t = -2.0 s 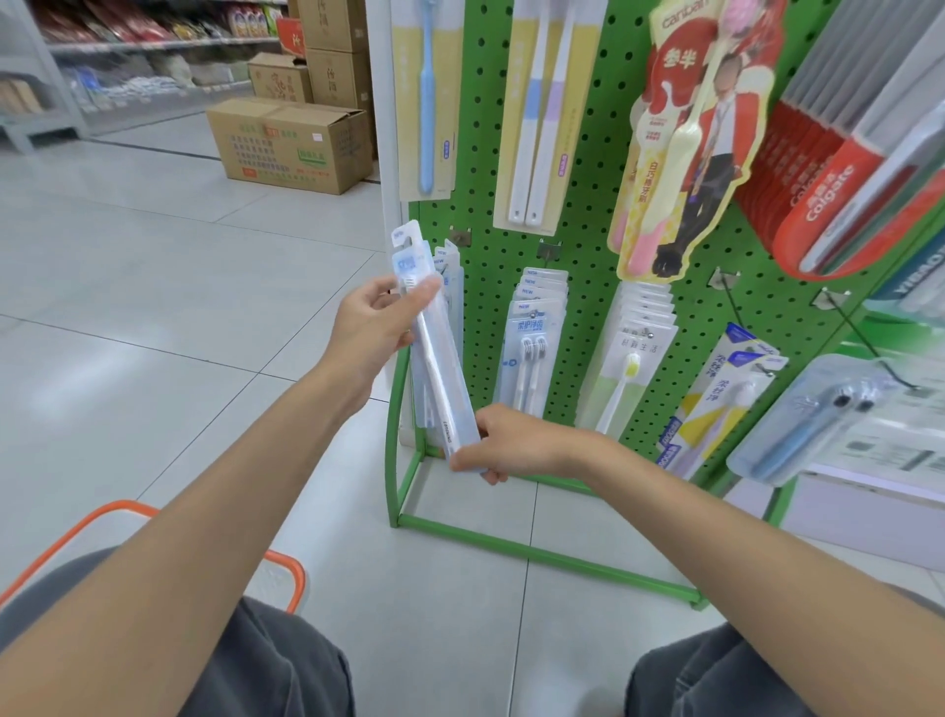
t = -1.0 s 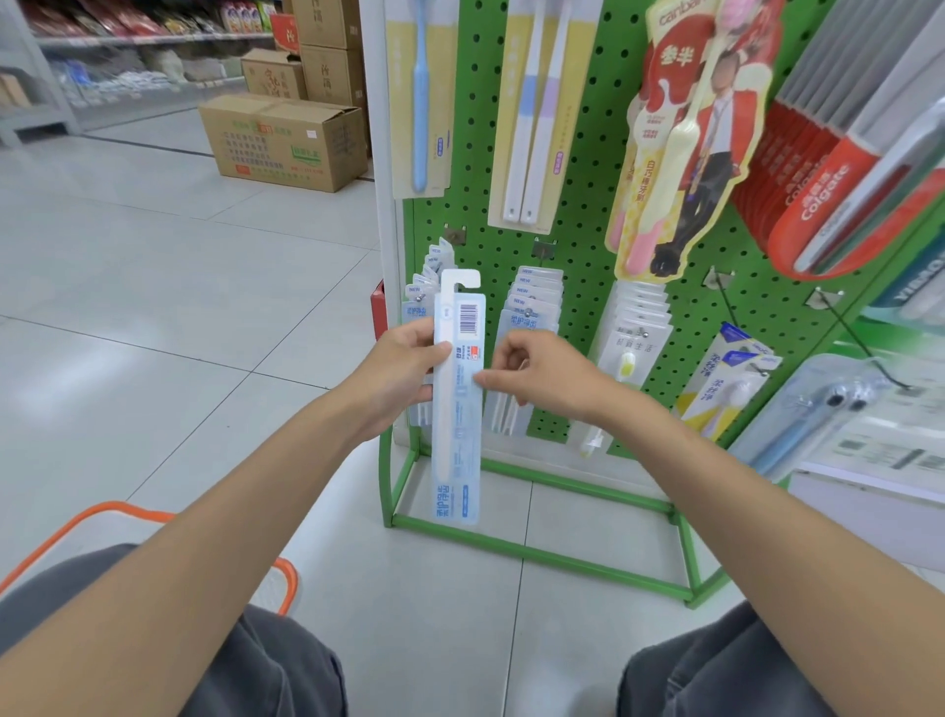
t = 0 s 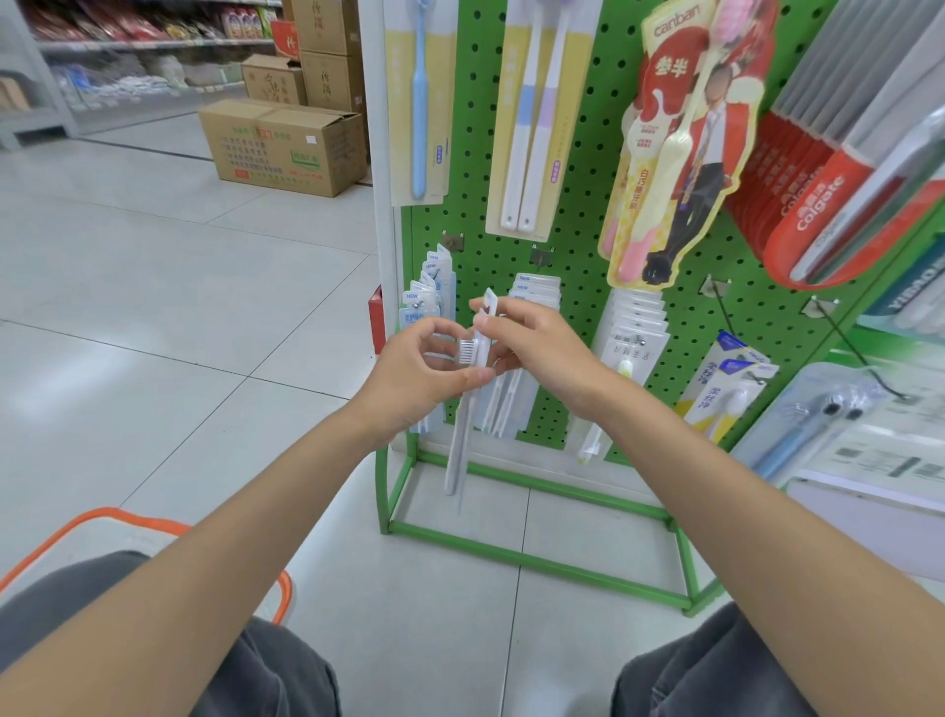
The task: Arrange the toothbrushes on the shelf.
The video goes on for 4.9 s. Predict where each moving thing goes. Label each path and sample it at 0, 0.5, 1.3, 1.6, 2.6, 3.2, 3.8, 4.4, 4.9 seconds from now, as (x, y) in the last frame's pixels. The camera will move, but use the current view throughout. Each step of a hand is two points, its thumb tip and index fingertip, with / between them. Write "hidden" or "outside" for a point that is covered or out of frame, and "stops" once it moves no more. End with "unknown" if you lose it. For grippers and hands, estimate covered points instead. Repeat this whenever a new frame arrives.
single toothbrush in pale blue pack: (468, 399) (487, 350) (457, 333) (451, 334) (444, 322) hidden hidden hidden hidden
single toothbrush in pale blue pack: hidden hidden hidden hidden hidden (455, 337) (456, 350) (461, 410) (481, 396)
left hand: (492, 373)/(473, 341) (434, 327)/(420, 316) (423, 301)/(415, 298) (423, 302)/(413, 299) (423, 303)/(414, 302) (424, 302)/(416, 300) (425, 320)/(412, 321) (493, 382)/(483, 369) (494, 337)/(486, 333)
right hand: (473, 319)/(463, 321) (497, 285)/(481, 271) (471, 274)/(470, 286) (456, 280)/(457, 289) (450, 266)/(449, 268) (471, 277)/(462, 284) (479, 280)/(466, 262) (494, 330)/(499, 335) (504, 325)/(498, 365)

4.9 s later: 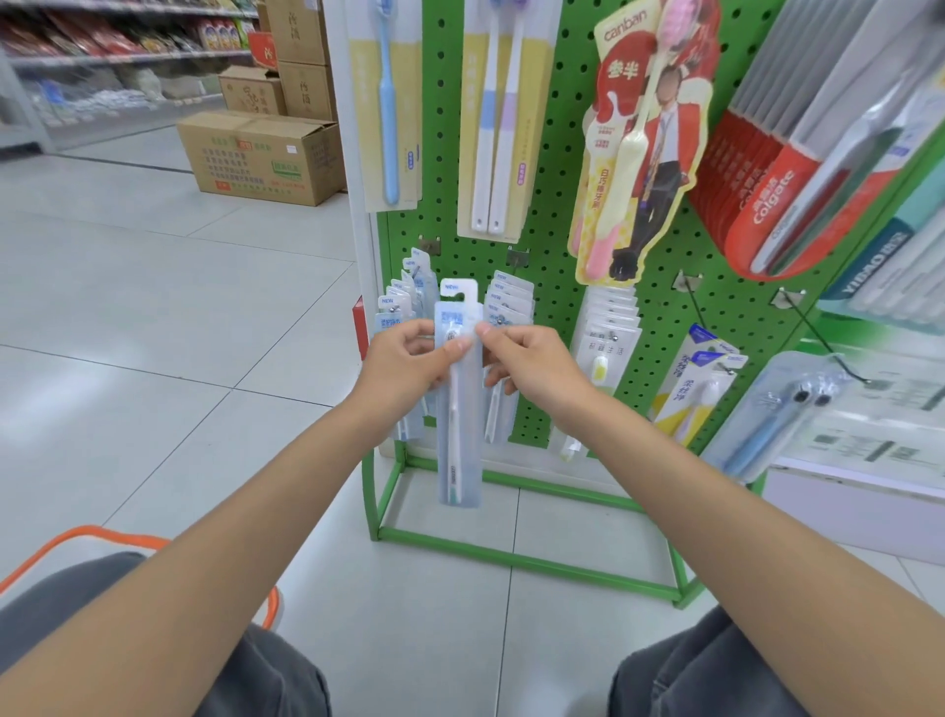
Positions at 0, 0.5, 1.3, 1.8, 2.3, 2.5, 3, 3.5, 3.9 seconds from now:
single toothbrush in pale blue pack: (458, 396) (407, 347) (408, 353) (439, 403) (455, 402) (462, 400) (435, 397) (451, 344) (442, 324)
left hand: (468, 338)/(461, 334) (374, 286)/(385, 296) (383, 294)/(403, 292) (436, 333)/(457, 336) (447, 337)/(475, 350) (453, 335)/(473, 340) (468, 361)/(454, 352) (408, 321)/(399, 343) (399, 301)/(397, 330)
right hand: (478, 325)/(474, 366) (434, 470)/(454, 470) (418, 466)/(447, 473) (453, 364)/(463, 368) (484, 323)/(474, 335) (480, 315)/(473, 327) (470, 320)/(459, 337) (459, 273)/(473, 302) (449, 273)/(456, 288)

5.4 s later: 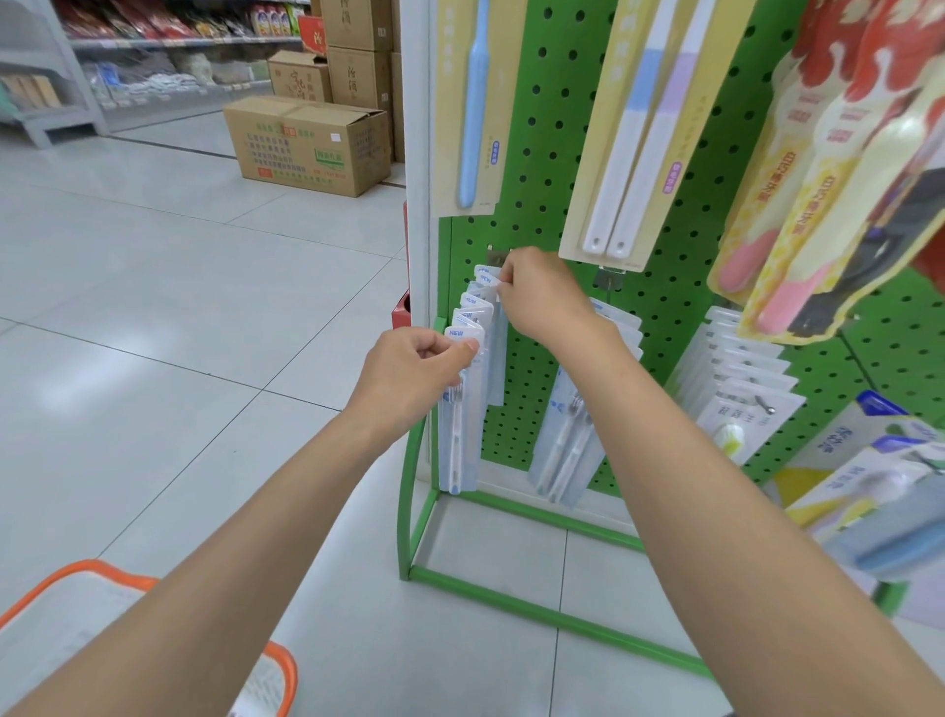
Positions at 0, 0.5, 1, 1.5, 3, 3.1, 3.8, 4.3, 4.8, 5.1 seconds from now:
single toothbrush in pale blue pack: hidden hidden (517, 431) (540, 498) (470, 409) (477, 410) (517, 482) (551, 483) (526, 489) (556, 450)
left hand: (473, 336)/(472, 361) (472, 338)/(472, 366) (479, 369)/(480, 390) (559, 440)/(558, 444) (472, 340)/(466, 301) (472, 343)/(470, 323) (527, 397)/(544, 404) (558, 428)/(548, 425) (584, 456)/(555, 434) (565, 426)/(527, 369)
right hand: (517, 290)/(506, 291) (532, 305)/(514, 280) (553, 338)/(535, 343) (567, 374)/(569, 379) (454, 579)/(495, 538) (459, 565)/(479, 533) (589, 355)/(590, 384) (600, 340)/(589, 369) (560, 370)/(555, 389) (565, 349)/(559, 367)

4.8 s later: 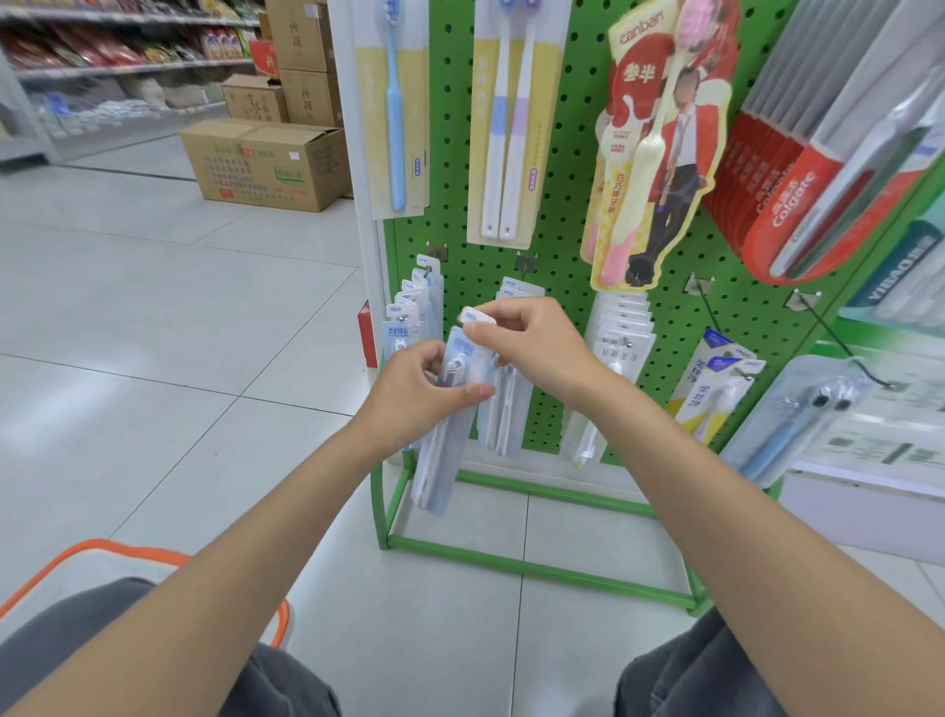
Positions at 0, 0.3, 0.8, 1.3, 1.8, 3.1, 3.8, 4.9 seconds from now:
single toothbrush in pale blue pack: (450, 414) (472, 384) (446, 351) (450, 336) (442, 329) (441, 325) hidden hidden
single toothbrush in pale blue pack: hidden hidden hidden hidden hidden hidden (445, 357) (471, 419)
left hand: (493, 387)/(471, 373) (477, 366)/(451, 331) (419, 302)/(409, 327) (410, 322)/(400, 330) (405, 319)/(397, 327) (408, 320)/(396, 326) (408, 322)/(398, 328) (481, 376)/(473, 380)
right hand: (468, 323)/(467, 339) (471, 308)/(470, 323) (456, 282)/(468, 307) (449, 275)/(462, 293) (452, 272)/(459, 291) (438, 261)/(437, 270) (461, 283)/(458, 286) (474, 319)/(478, 322)

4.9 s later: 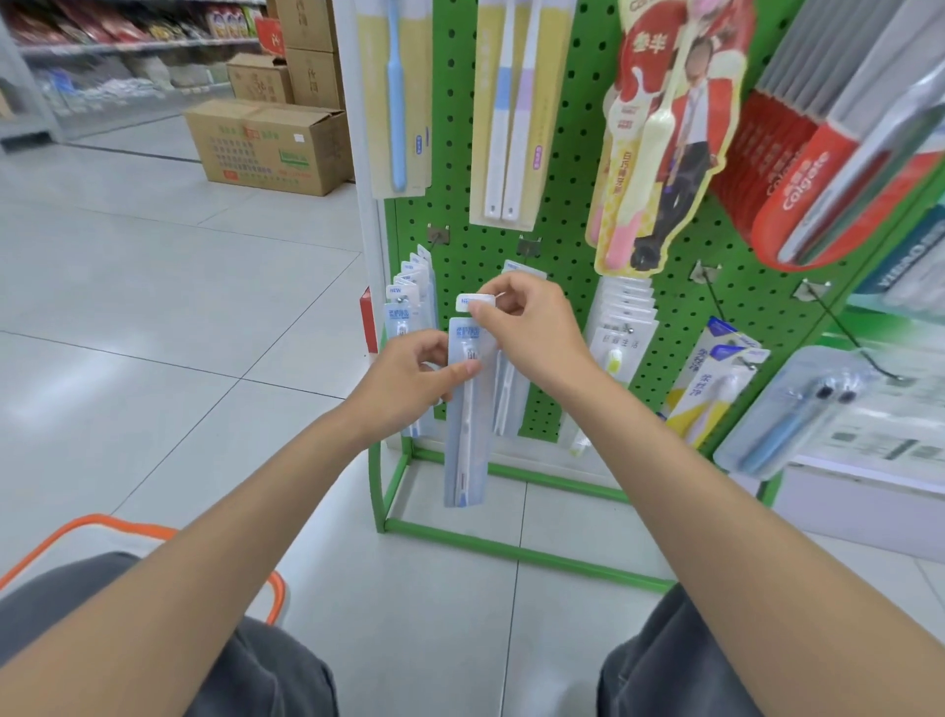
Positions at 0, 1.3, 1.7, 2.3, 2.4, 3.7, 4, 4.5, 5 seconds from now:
single toothbrush in pale blue pack: (468, 402) (424, 348) (434, 348) (461, 399) (462, 396) (451, 344) (457, 335) (445, 306) (436, 307)
left hand: (479, 358)/(470, 363) (418, 293)/(397, 259) (416, 311)/(419, 276) (459, 349)/(468, 334) (458, 348)/(465, 336) (421, 307)/(414, 333) (418, 298)/(403, 331) stops
right hand: (472, 300)/(477, 304) (438, 470)/(443, 412) (440, 461)/(446, 432) (506, 316)/(506, 319) (507, 315)/(507, 319) (463, 266)/(477, 298) (470, 263)/(472, 272) (447, 248)/(459, 270) (445, 249)/(442, 265)

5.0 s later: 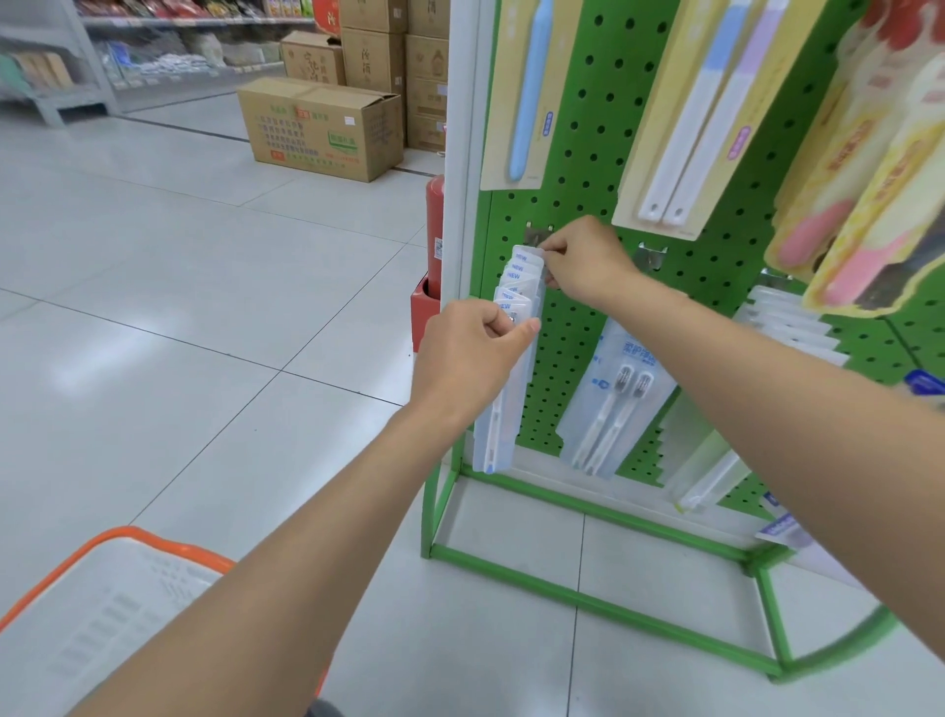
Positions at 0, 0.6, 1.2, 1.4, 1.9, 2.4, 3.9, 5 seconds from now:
twin toothbrush pack, pale blue: (616, 404) (616, 404) (613, 406) (629, 403) (635, 462) (626, 439) (588, 464) (632, 467)
left hand: (534, 315)/(507, 353) (574, 340)/(555, 375) (615, 358)/(605, 327) (620, 373)/(606, 336) (666, 450)/(645, 435) (645, 384)/(621, 406) (600, 442)/(624, 417) (691, 510)/(656, 409)
right hand: (551, 255)/(542, 273) (631, 337)/(597, 315) (682, 355)/(666, 318) (702, 347)/(676, 327) (736, 376)/(715, 368) (669, 397)/(645, 436) (615, 495)/(624, 449) (688, 412)/(662, 417)

